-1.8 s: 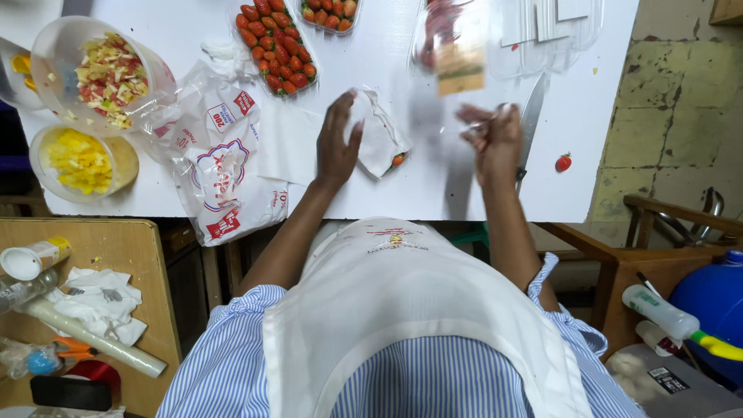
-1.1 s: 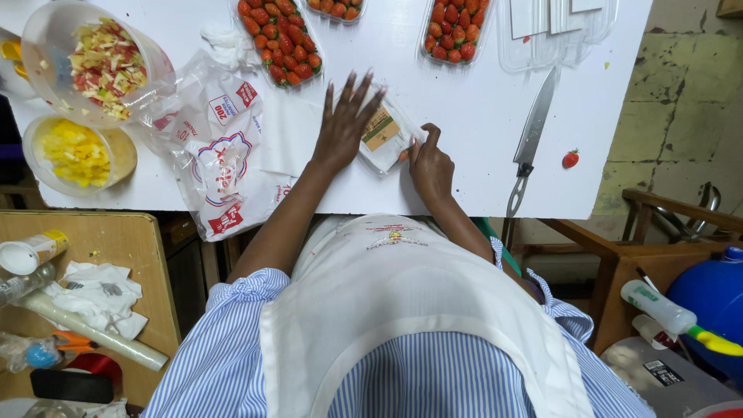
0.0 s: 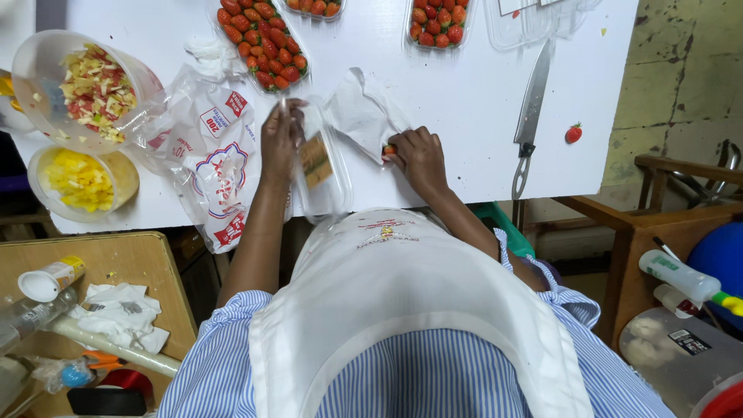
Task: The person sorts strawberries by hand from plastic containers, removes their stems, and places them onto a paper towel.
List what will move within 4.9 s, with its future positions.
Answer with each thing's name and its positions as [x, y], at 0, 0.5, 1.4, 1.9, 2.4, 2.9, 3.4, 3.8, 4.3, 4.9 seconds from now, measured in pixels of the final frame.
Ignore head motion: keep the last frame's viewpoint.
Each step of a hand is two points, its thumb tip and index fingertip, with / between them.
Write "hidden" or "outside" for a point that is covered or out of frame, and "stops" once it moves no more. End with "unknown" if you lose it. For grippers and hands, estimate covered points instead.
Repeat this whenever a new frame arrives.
clear plastic lid with brown label: [318, 160] [351, 177] [313, 198] [318, 192] [340, 187] [335, 175] [332, 175] [329, 171] [334, 157] [333, 165]
clear plastic strawberry punnet: [371, 123] [379, 121] [374, 111] [376, 110] [369, 101] stops
white paper towel liner: [365, 114] [374, 108] [342, 128] [335, 126] [329, 89] [326, 77] stops
left hand: [284, 106]/[303, 100] [347, 121]/[348, 78] [295, 138]/[306, 126] [318, 119]/[324, 120] [350, 123]/[341, 113] [362, 119]/[353, 101] [355, 113]/[347, 99] [355, 112]/[353, 93] [341, 87]/[341, 60] [351, 107]/[329, 45]
right hand: [387, 154]/[390, 144] [404, 129]/[408, 118] [408, 112]/[400, 100] [410, 111]/[408, 91] [402, 106]/[402, 84] [374, 66]/[376, 59] [385, 93]/[387, 78] [389, 123]/[390, 122] [357, 60]/[350, 49] [384, 55]/[383, 55]

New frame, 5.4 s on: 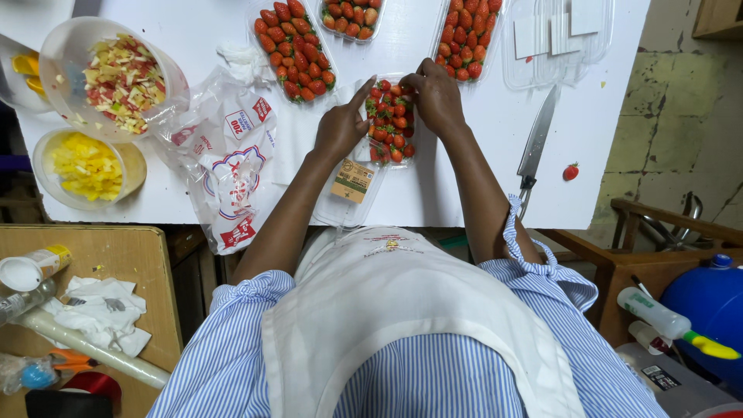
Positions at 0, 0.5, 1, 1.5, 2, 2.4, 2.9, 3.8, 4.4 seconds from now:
clear plastic lid with brown label: [352, 182] [349, 182] [346, 198] [348, 190] [348, 191] [354, 186] [402, 202] [399, 134] [400, 128]
clear plastic strawberry punnet: [390, 121] [390, 121] [390, 121] [390, 121] [390, 121] [390, 121] [409, 121] [395, 137] [395, 133]
white paper towel liner: [360, 149] [360, 149] [352, 125] [352, 125] [353, 126] [359, 117] [417, 112] [411, 165] [411, 165]
left hand: [367, 125]/[370, 75] [365, 123]/[369, 82] [335, 135]/[332, 129] [326, 137]/[315, 132] [338, 134]/[334, 126] [360, 128]/[357, 123] [421, 137]/[422, 127] [424, 78]/[417, 80] [405, 81]/[404, 75]
right hand: [405, 91]/[405, 82] [404, 86]/[402, 88] [401, 118]/[399, 106] [415, 137]/[416, 127] [411, 147]/[407, 141] [415, 146]/[410, 138] [451, 153]/[455, 139] [425, 154]/[419, 132] [430, 144]/[431, 124]

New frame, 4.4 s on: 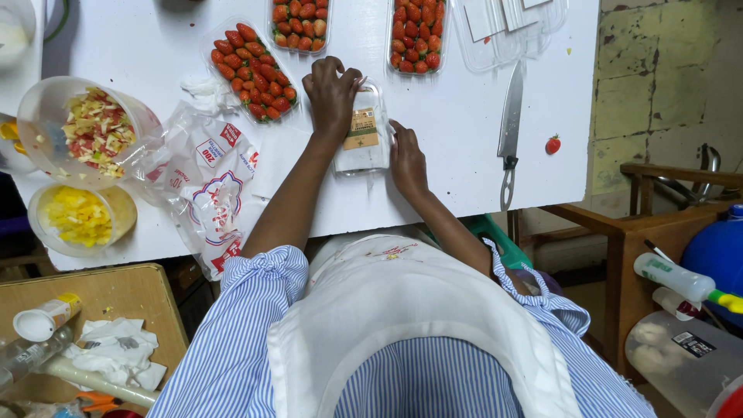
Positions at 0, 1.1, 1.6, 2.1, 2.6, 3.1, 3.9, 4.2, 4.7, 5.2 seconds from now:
clear plastic lid with brown label: [361, 129] [373, 146] [380, 149] [375, 147] [490, 127] [565, 75] [565, 82] stops
clear plastic strawberry punnet: [361, 135] [373, 151] [377, 153] [373, 151] [488, 132] [561, 80] [562, 87] stops
white paper towel liner: [361, 156] [361, 156] [377, 163] [390, 169] [494, 157] [553, 96] [556, 107] stops
clear plastic strawberry punnet: [418, 34] [418, 34] [418, 34] [418, 34] [418, 34] [418, 34] [429, 128] [449, 180] [400, 125] [405, 103]
bunch of red strawberries: [418, 34] [418, 34] [418, 34] [418, 34] [418, 34] [418, 34] [429, 128] [450, 179] [404, 120] [344, 109]
left hand: [360, 82]/[357, 77] [376, 130]/[365, 92] [383, 171]/[386, 118] [345, 138]/[327, 112] [345, 162]/[336, 138] [332, 193]/[310, 155] [366, 189]/[363, 152] [381, 171]/[380, 142] [385, 189]/[356, 122] [380, 165]/[349, 112]
right hand: [395, 140]/[393, 120] [390, 135]/[396, 110] [369, 180]/[380, 131] [409, 160]/[422, 137] [519, 144]/[525, 127] [572, 85]/[580, 81] [453, 163]/[458, 147] [487, 166]/[436, 147] [395, 109]/[419, 86] [410, 89]/[435, 75]

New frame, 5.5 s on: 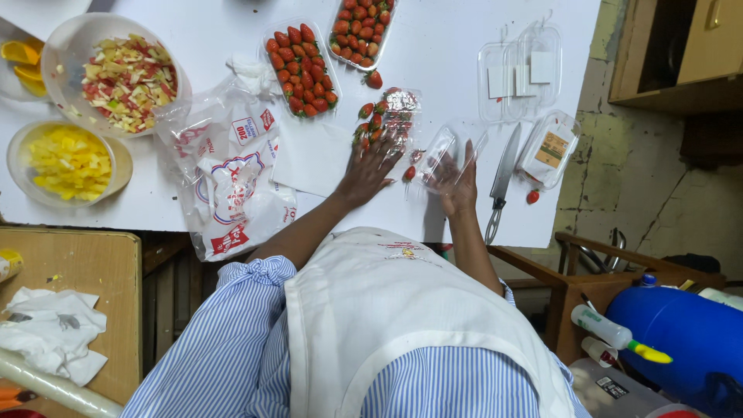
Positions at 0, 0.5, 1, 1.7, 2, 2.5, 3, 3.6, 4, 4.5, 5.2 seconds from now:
clear plastic strawberry punnet: [449, 157] [451, 178] [458, 185] [463, 159] [449, 169] [426, 149] stops
white paper towel: [309, 158] [309, 158] [309, 158] [309, 158] [309, 158] [309, 158] [315, 164] [372, 177] [396, 190] [429, 182] [431, 179]
clear bubble wrap pad: [402, 116] [428, 91] [456, 87] stops
bunch of red strawberries: [376, 122] [385, 129] [385, 129] [385, 106] stops
left hand: [395, 178]/[405, 151] [423, 108]/[438, 90] [411, 186]/[431, 173] [393, 163]/[405, 137] [330, 250]/[373, 224] [258, 190]/[260, 180] [299, 179]/[299, 179] [373, 168]/[370, 167] [383, 180]/[377, 177] [368, 149]/[359, 126] [400, 169]/[379, 144]
right hand: [476, 155]/[473, 142] [480, 186]/[466, 166] [468, 191]/[480, 173] [477, 186]/[474, 154] [463, 185]/[481, 163] [463, 167]/[472, 155] [395, 181]/[397, 181] [380, 192]/[384, 180] [419, 168]/[420, 174] [488, 155]/[477, 155] [449, 182]/[462, 171]

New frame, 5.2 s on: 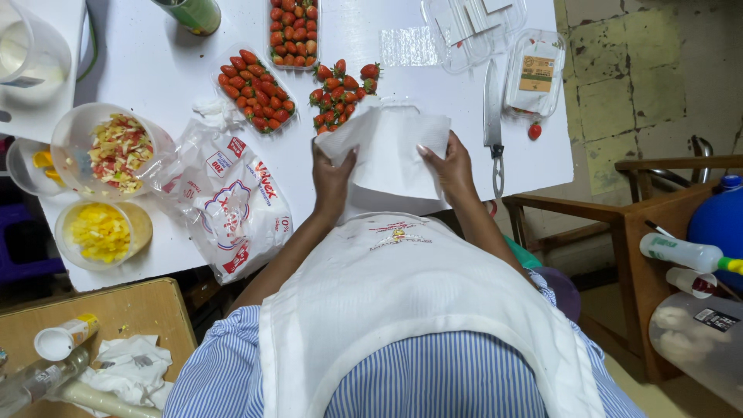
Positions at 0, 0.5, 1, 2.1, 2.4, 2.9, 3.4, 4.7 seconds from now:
white paper towel: [389, 149] [388, 132] [384, 121] [294, 141] stops
bunch of red strawberries: [342, 92] [342, 92] [342, 92] [342, 92] [336, 105] [350, 96] [365, 113] [362, 167]
left hand: [360, 150]/[333, 134] [398, 159]/[403, 148] [393, 164]/[401, 128] [306, 166]/[310, 129] [310, 149]/[321, 106] [341, 120]/[333, 79] [360, 132]/[355, 98] [338, 118]/[327, 94]
right hand: [416, 146]/[429, 130] [428, 126]/[442, 112] [406, 152]/[403, 143] [383, 118]/[373, 97] [365, 110]/[343, 84] [362, 108]/[345, 79] [361, 113]/[360, 86] [319, 90]/[320, 50]

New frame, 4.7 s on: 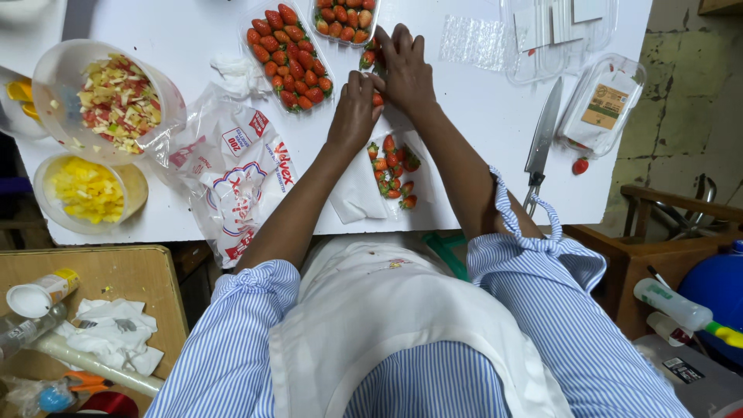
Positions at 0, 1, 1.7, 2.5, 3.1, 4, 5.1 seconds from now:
bunch of red strawberries: [394, 170] [394, 170] [394, 170] [405, 181] [404, 176] [399, 166] [400, 173]
left hand: [380, 108]/[376, 81] [392, 184]/[413, 167] [394, 114]/[401, 90] [418, 170]/[422, 158] [401, 186]/[411, 159] [390, 174]/[388, 165] [400, 187]/[410, 169]
right hand: [366, 72]/[380, 27] [388, 65]/[388, 55] [399, 199]/[395, 189] [429, 170]/[433, 159] [420, 200]/[419, 192] [414, 170]/[410, 161] [420, 174]/[422, 176]

